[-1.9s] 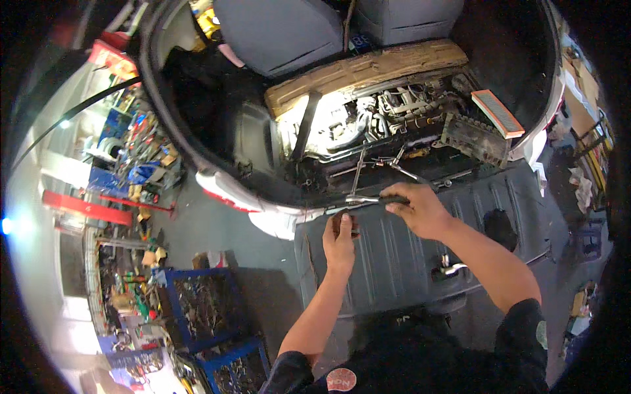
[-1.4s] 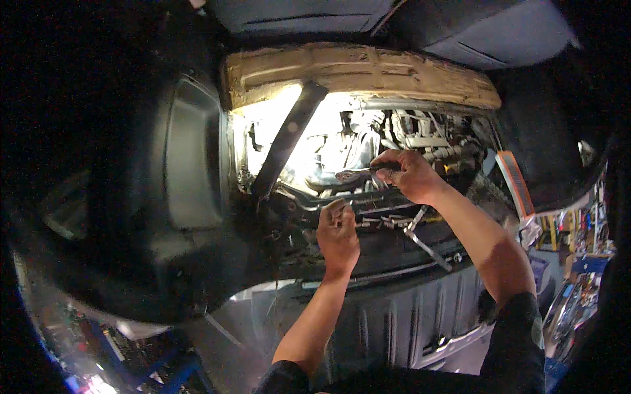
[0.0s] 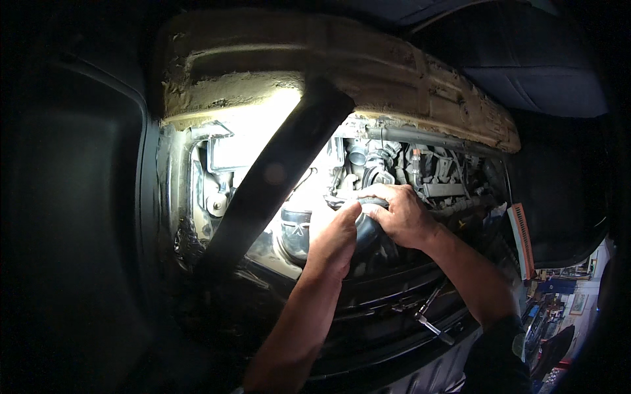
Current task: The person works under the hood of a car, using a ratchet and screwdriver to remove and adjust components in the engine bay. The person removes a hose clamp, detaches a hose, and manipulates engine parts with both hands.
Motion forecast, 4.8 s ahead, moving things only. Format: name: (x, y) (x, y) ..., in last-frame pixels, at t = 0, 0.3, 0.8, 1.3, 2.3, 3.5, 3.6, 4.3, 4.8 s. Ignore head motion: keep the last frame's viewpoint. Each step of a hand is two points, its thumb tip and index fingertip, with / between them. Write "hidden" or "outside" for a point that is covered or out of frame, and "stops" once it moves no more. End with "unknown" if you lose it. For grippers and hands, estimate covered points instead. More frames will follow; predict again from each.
black-handled ratchet with extension bar: (356, 201) (356, 202) (357, 203) (358, 203) (359, 204) (361, 204) (363, 207) (333, 172) (307, 170)
left hand: (359, 205)/(362, 200) (360, 205)/(355, 207) (360, 202)/(355, 199) (359, 201)/(357, 198) (359, 207)/(366, 210) (367, 213)/(356, 195) (368, 214)/(357, 197) (327, 205)/(328, 193) (327, 205)/(325, 186)
right hand: (369, 205)/(361, 195) (372, 208)/(365, 197) (372, 210)/(366, 198) (372, 211)/(365, 198) (375, 211)/(367, 198) (367, 208)/(380, 192) (367, 211)/(381, 197) (324, 178)/(323, 161) (294, 152)/(289, 154)

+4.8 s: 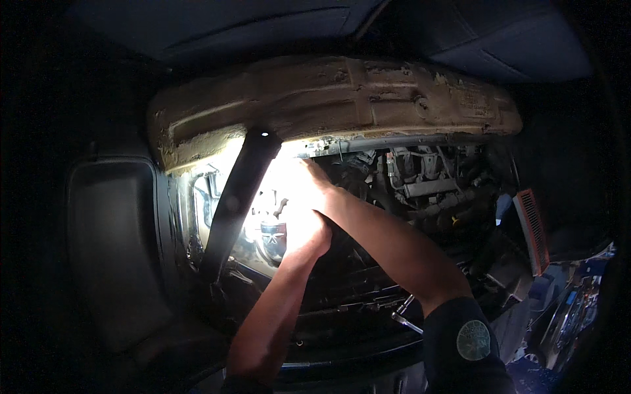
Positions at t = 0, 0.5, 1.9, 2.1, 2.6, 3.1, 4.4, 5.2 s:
black-handled ratchet with extension bar: (295, 185) (327, 195) (317, 188) (335, 211) (326, 191) (307, 191) (334, 208) (313, 187)
left hand: (316, 214)/(313, 198) (335, 214)/(331, 203) (333, 219)/(324, 205) (338, 225)/(327, 212) (340, 219)/(328, 202) (336, 222)/(328, 216) (334, 223)/(327, 215) (331, 215)/(328, 205)
right hand: (280, 172)/(278, 173) (322, 194)/(327, 190) (305, 180)/(306, 180) (333, 212)/(339, 205) (319, 184)/(320, 183) (291, 186)/(285, 182) (341, 199)/(337, 205) (299, 187)/(295, 176)

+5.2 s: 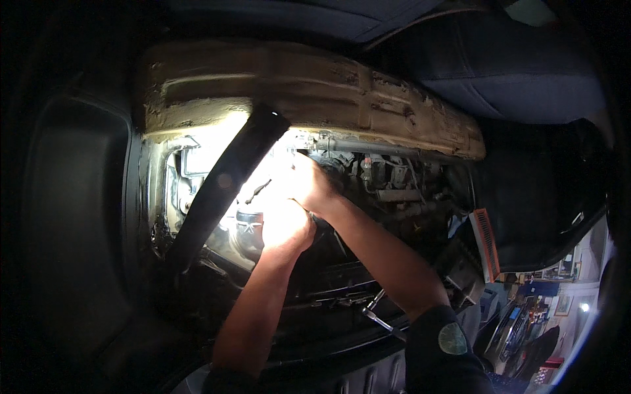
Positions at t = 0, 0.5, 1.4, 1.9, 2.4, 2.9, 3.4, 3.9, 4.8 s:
black-handled ratchet with extension bar: (290, 180) (299, 183) (308, 193) (270, 185) (300, 181) (308, 187) (272, 182) (300, 182) (278, 183)
left hand: (302, 211)/(300, 200) (312, 209)/(307, 191) (307, 216)/(299, 199) (315, 208)/(303, 198) (312, 203)/(305, 187) (307, 206)/(299, 193) (314, 209)/(304, 195) (314, 208)/(306, 185) (311, 211)/(301, 197)
right hand: (279, 177)/(274, 165) (296, 182)/(297, 176) (308, 184)/(307, 179) (252, 188)/(252, 177) (291, 181)/(297, 172) (306, 179)/(307, 176) (272, 187)/(270, 178) (290, 176)/(293, 175) (273, 186)/(273, 182)

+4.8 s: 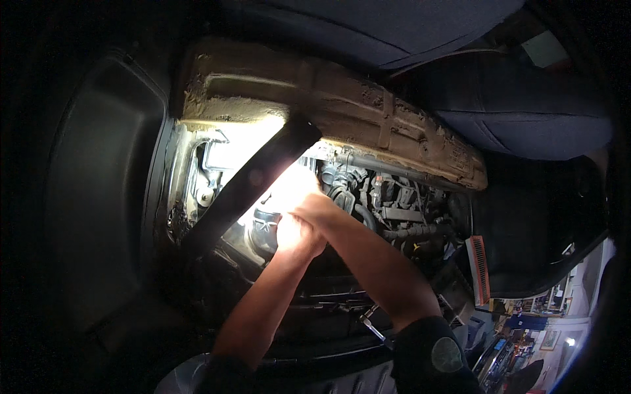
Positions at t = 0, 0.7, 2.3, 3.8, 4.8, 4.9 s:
black-handled ratchet with extension bar: (293, 189) (294, 188) (323, 192) (317, 188) (297, 193) (315, 190)
right hand: (288, 191)/(289, 187) (276, 188)/(280, 183) (323, 190)/(324, 188) (307, 177)/(307, 178) (279, 202)/(286, 199) (303, 186)/(305, 181)

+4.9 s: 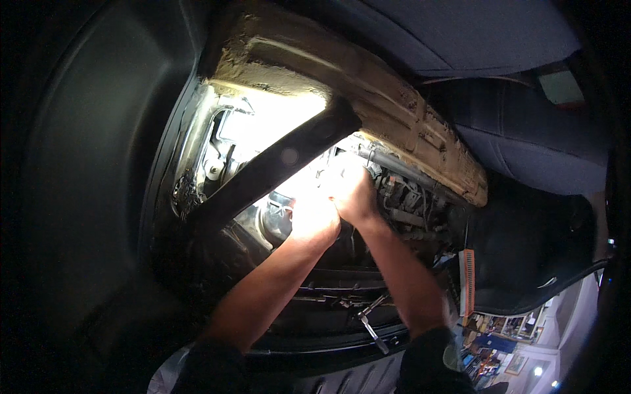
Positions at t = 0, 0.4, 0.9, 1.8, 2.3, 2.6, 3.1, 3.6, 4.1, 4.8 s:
black-handled ratchet with extension bar: (330, 180) (321, 178) (336, 184) (347, 202) (348, 203) (340, 203) (330, 181) (331, 189) (323, 189) (326, 206)
left hand: (330, 200)/(323, 191) (337, 196)/(332, 182) (326, 213)/(321, 201) (326, 210)/(322, 202) (326, 211)/(322, 203) (323, 206)/(318, 197) (328, 196)/(325, 184) (332, 222)/(331, 203) (324, 205)/(328, 201) (307, 182)/(318, 178)
right hand: (322, 174)/(324, 169) (306, 167)/(307, 159) (342, 178)/(346, 171) (357, 195)/(358, 193) (358, 197)/(357, 195) (344, 200)/(350, 196) (318, 170)/(318, 162) (330, 179)/(335, 179) (327, 187)/(337, 184) (329, 209)/(339, 200)

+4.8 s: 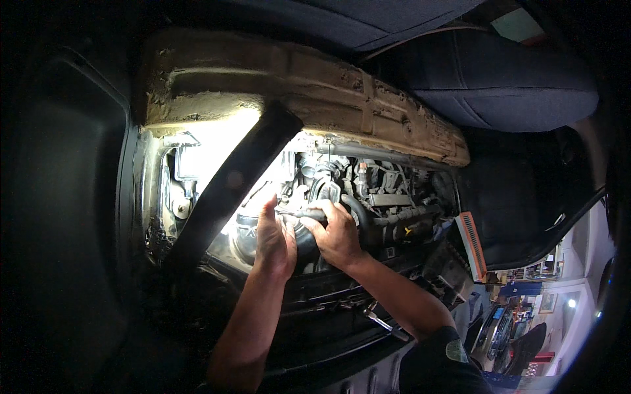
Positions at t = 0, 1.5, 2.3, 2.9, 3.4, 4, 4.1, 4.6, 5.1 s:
black-handled ratchet with extension bar: (298, 214) (306, 203) (303, 192) (294, 187) (274, 187) (277, 186) (287, 189) (282, 186) (287, 186)
left hand: (270, 196)/(282, 188) (282, 203)/(290, 198) (279, 204)/(286, 192) (269, 191)/(284, 180) (262, 196)/(282, 187) (267, 194)/(282, 185) (276, 196)/(284, 190) stops
right hand: (303, 215)/(311, 204) (309, 202)/(318, 196) (311, 187)/(317, 177) (296, 176)/(298, 175) (255, 182)/(252, 174) (261, 179)/(255, 175) (283, 180)/(279, 178) (282, 183)/(276, 179) (293, 192)/(292, 192)

